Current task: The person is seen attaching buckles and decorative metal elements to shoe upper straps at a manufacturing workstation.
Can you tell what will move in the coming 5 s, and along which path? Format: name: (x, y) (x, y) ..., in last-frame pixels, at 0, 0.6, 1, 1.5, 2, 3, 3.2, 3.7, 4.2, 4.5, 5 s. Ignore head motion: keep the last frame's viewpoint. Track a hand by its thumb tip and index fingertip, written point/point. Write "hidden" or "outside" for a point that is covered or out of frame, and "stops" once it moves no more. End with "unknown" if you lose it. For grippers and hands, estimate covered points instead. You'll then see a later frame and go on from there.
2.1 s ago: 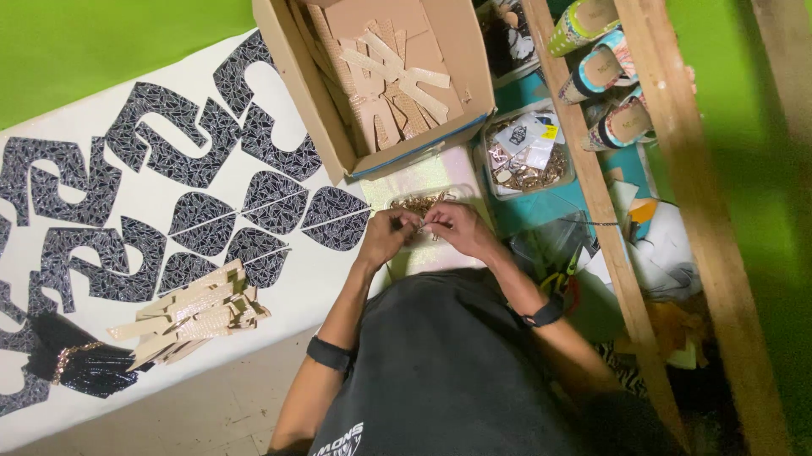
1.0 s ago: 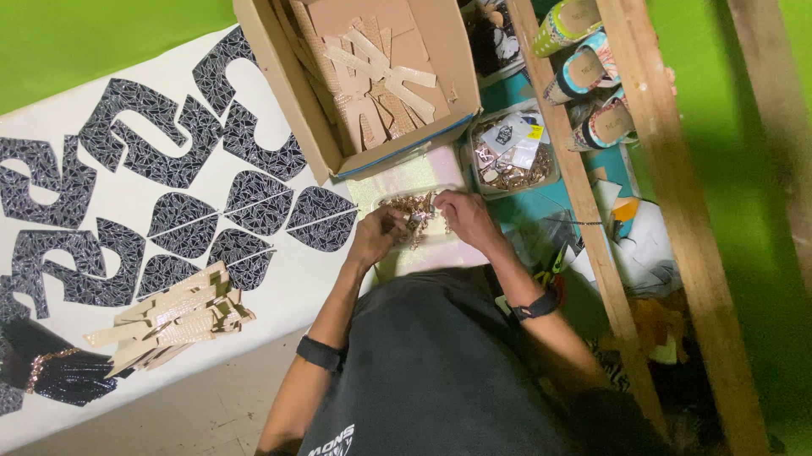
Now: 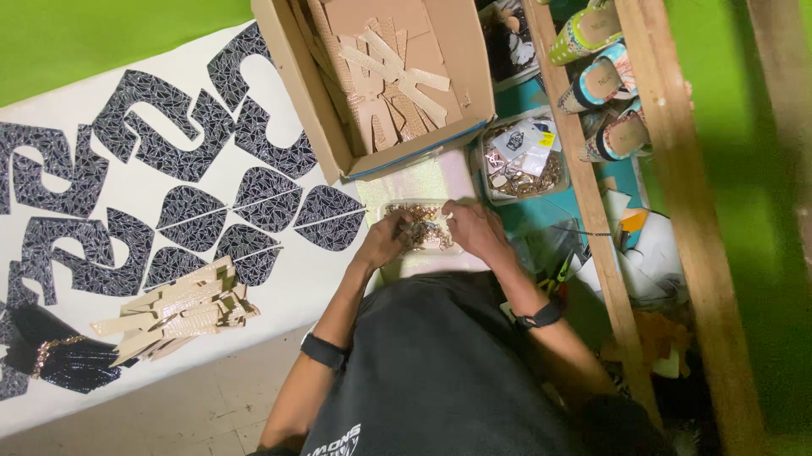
large plastic tub of metal ornaments: (523, 158) (523, 158) (523, 158) (523, 158) (523, 158) (523, 158) (523, 158) (523, 158) (552, 181) (549, 203) (547, 242)
small square metal buckle: hidden hidden hidden (428, 237) (439, 262) hidden hidden hidden hidden hidden hidden
left hand: (406, 234)/(408, 219) (408, 225)/(405, 221) (406, 229)/(402, 224) (415, 232)/(423, 229) (434, 276)/(432, 254) (438, 239)/(437, 236) (442, 231)/(441, 230) (428, 222)/(427, 218) (419, 225)/(406, 203) (472, 208)/(455, 199) (512, 217)/(495, 201)
right hand: (452, 220)/(443, 211) (453, 224)/(444, 218) (437, 224)/(430, 214) (436, 246)/(436, 233) (445, 275)/(449, 253) (489, 221)/(491, 214) (504, 193)/(503, 200) (494, 184)/(488, 188) (534, 216)/(526, 216) (531, 245)/(523, 243) (532, 302)/(524, 301)

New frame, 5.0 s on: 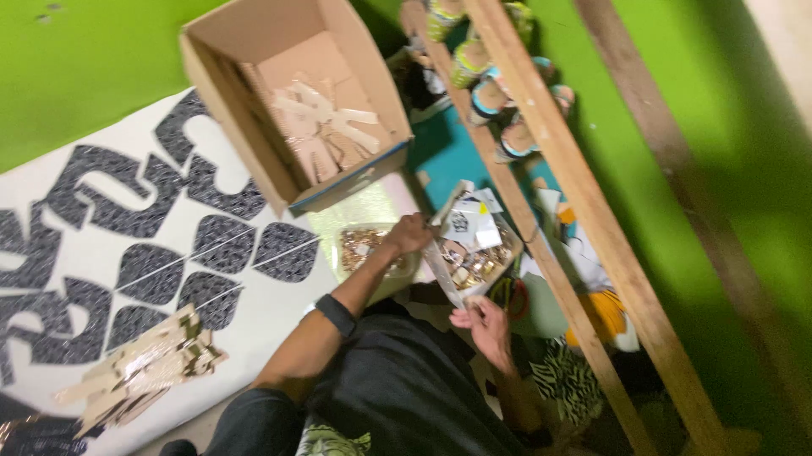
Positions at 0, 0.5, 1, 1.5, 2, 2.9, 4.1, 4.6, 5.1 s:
large plastic tub of metal ornaments: (472, 246) (403, 269) (254, 348) (253, 338) (271, 302) (270, 294) (267, 292) (274, 274) (247, 284)
white packet with black emblem: (459, 225) (459, 225) (459, 225) (459, 225) (459, 225) (459, 225) (459, 225) (459, 225) (324, 284)
left hand: (441, 229)/(426, 219) (361, 300)/(336, 248) (229, 397)/(228, 354) (233, 390)/(228, 350) (255, 350)/(236, 329) (322, 272)/(320, 273) (252, 303)/(247, 296) (268, 290)/(258, 285) (250, 299)/(244, 297)
right hand: (471, 304)/(463, 305) (444, 333)/(438, 320) (316, 380)/(313, 367) (305, 354)/(313, 358) (357, 289)/(369, 280) (379, 276)/(393, 279) (345, 284)/(346, 267) (346, 272)/(346, 256) (285, 303)/(275, 278)

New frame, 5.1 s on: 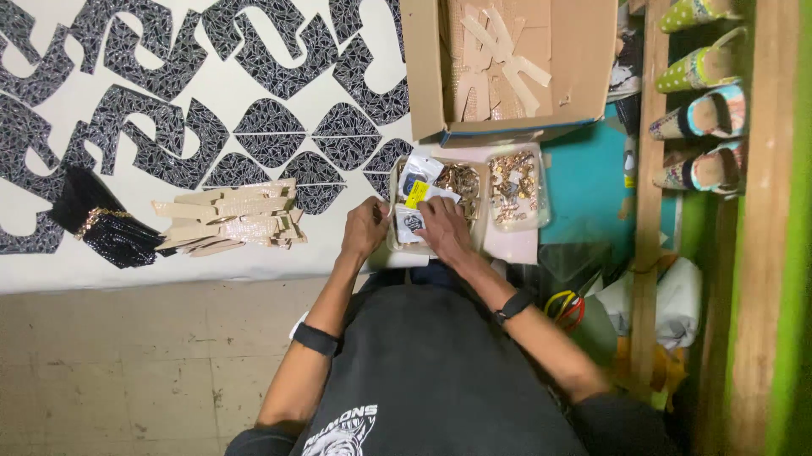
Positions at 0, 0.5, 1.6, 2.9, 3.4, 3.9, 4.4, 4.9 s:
white packet with black emblem: (411, 224) (438, 220) (396, 190) hidden hidden hidden (408, 238) (407, 240)
clear packet with yellow label: (430, 195) (430, 195) (440, 207) (431, 242) stops
left hand: (388, 215)/(383, 210) (428, 223)/(423, 208) (388, 196)/(384, 182) (412, 233)/(419, 221) (413, 198)/(429, 163) (405, 209)/(420, 188) (398, 238)/(408, 228) (395, 251)/(406, 233)
right hand: (418, 234)/(419, 207) (447, 232)/(458, 200) (446, 227)/(458, 206) (451, 211)/(450, 190) (467, 224)/(463, 214) (480, 223)/(474, 211) (468, 221)/(466, 210) (440, 231)/(447, 220)

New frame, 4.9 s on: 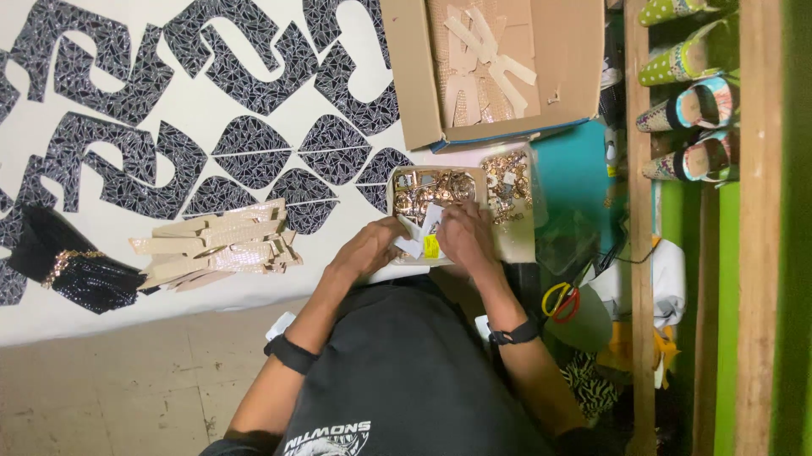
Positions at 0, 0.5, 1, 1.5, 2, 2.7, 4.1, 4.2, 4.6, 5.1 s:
left hand: (397, 254)/(407, 234) (401, 261)/(408, 255) (399, 265)/(403, 254) (404, 259)/(406, 247) (412, 237)/(409, 229) (411, 248)/(410, 237) stops
right hand: (440, 228)/(446, 216) (408, 213)/(410, 193) (425, 209)/(426, 193) (442, 206)/(447, 197) (463, 205)/(458, 203) (430, 195)/(428, 189) (468, 201)/(466, 194) (456, 207)/(457, 199) (423, 195)/(418, 180) (441, 208)/(439, 202)

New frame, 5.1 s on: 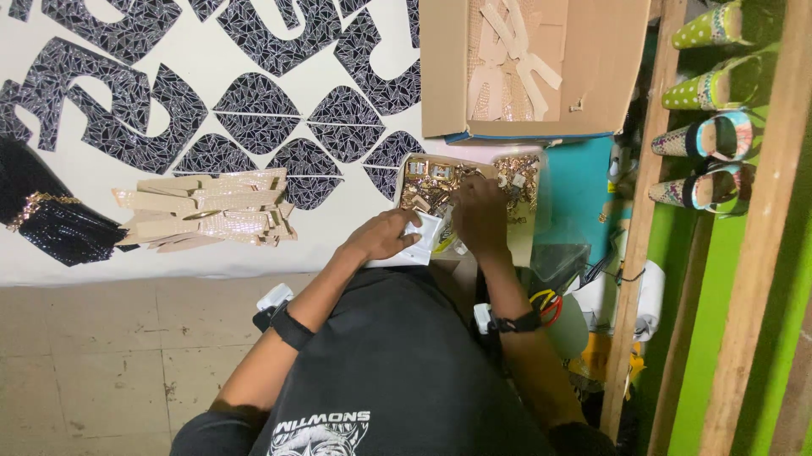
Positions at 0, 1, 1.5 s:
left hand: (417, 238)/(416, 224) (417, 240)/(415, 225) (422, 222)/(422, 211)
right hand: (457, 201)/(456, 194) (436, 196)/(441, 177) (456, 203)/(462, 204)

